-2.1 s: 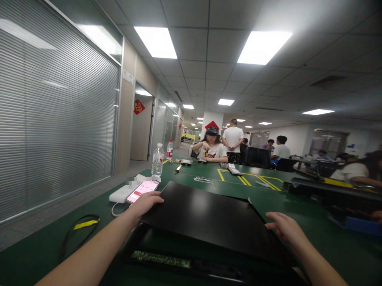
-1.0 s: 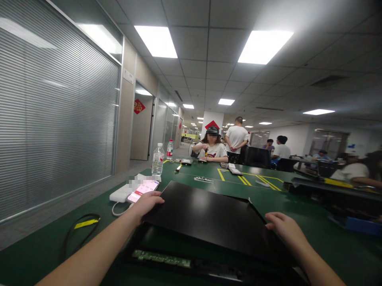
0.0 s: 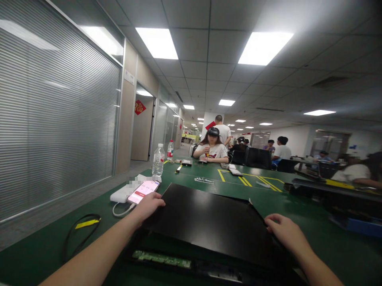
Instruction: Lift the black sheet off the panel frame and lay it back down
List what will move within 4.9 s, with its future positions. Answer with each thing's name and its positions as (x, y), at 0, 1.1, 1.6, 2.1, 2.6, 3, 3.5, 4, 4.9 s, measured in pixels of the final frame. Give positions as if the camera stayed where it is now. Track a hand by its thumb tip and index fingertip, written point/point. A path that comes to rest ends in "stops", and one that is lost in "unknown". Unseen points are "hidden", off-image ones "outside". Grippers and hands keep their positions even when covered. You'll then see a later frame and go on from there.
left hand: (164, 202)/(163, 200) (164, 201)/(163, 200) (164, 202)/(163, 200) (165, 203)/(168, 198) (165, 202)/(167, 197) (164, 203)/(164, 199) (166, 201)/(166, 198) (163, 208)/(162, 209) (163, 211)/(162, 211)

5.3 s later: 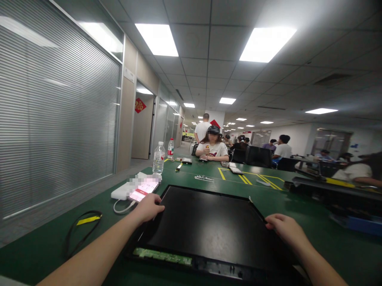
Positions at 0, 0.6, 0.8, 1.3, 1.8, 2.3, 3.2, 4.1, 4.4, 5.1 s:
left hand: (163, 207)/(163, 207) (165, 210)/(168, 201) (165, 210)/(167, 200) (166, 235)/(179, 207) (155, 252)/(180, 213) (154, 251)/(179, 215) (164, 210)/(168, 202) (156, 208)/(163, 209) (156, 208)/(163, 208) (156, 207)/(159, 207)

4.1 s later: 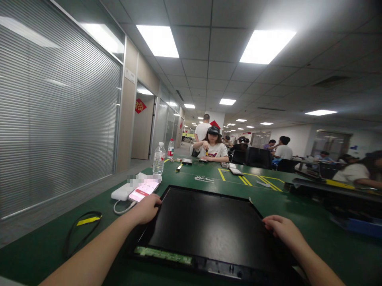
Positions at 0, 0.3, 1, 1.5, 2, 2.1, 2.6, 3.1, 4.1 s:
thin glossy black sheet: (210, 222) (211, 222) (211, 222) (211, 219) (211, 216) (212, 216) (213, 215) (213, 216) (213, 220)
black panel frame with green circuit board: (207, 263) (207, 263) (207, 263) (208, 261) (210, 256) (211, 256) (212, 255) (211, 258) (210, 264)
left hand: (158, 209)/(165, 210) (158, 209)/(164, 209) (158, 208)/(160, 208) (157, 205)/(164, 205) (161, 198)/(166, 193) (162, 197)/(166, 193) (167, 192)/(163, 186) (167, 200)/(170, 195) (172, 198)/(169, 204)

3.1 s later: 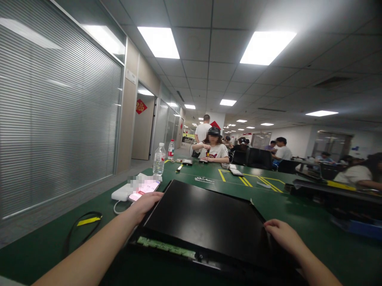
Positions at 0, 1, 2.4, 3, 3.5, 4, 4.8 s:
thin glossy black sheet: (213, 217) (212, 221) (215, 204) (218, 209) (224, 206) (258, 208) (313, 211)
left hand: (166, 200)/(170, 196) (171, 199)/(169, 204) (166, 187)/(165, 189) (167, 189)/(166, 193) (167, 187)/(166, 192) (177, 196)/(177, 200) (175, 201)/(173, 204)
right hand: (268, 227)/(264, 227) (269, 226)/(265, 227) (278, 207)/(273, 212) (272, 206)/(263, 208) (282, 208)/(277, 213) unknown

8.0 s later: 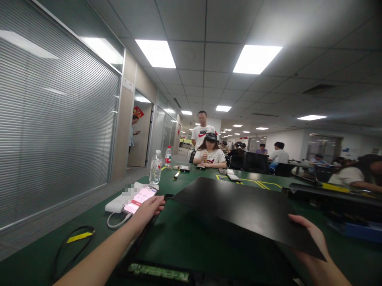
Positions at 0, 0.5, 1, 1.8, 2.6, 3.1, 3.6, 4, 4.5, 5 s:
thin glossy black sheet: (240, 208) (228, 213) (219, 217) (212, 219) (212, 224) stops
left hand: (164, 196)/(165, 199) (160, 196)/(163, 199) (165, 199)/(167, 201) (165, 199)/(166, 192) (165, 208)/(165, 202) (166, 211)/(166, 206) (166, 212)/(166, 207) (166, 212)/(166, 207) (168, 211)/(168, 202) (166, 209)/(166, 201)
right hand: (287, 218)/(289, 216) (283, 218)/(282, 217) (272, 219)/(272, 223) (263, 226)/(257, 213) (264, 230)/(256, 221) (265, 227)/(261, 229) (265, 227)/(261, 231) (265, 227)/(263, 231) (264, 227)/(261, 228) (264, 229)/(259, 226)

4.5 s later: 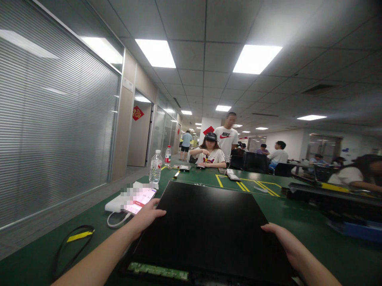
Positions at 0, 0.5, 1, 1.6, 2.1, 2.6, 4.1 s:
right hand: (261, 227)/(258, 228) (261, 229)/(256, 225) (264, 224)/(264, 217) (267, 224)/(264, 220) (265, 226)/(262, 223) (266, 225)/(265, 224) (265, 228)/(264, 228)

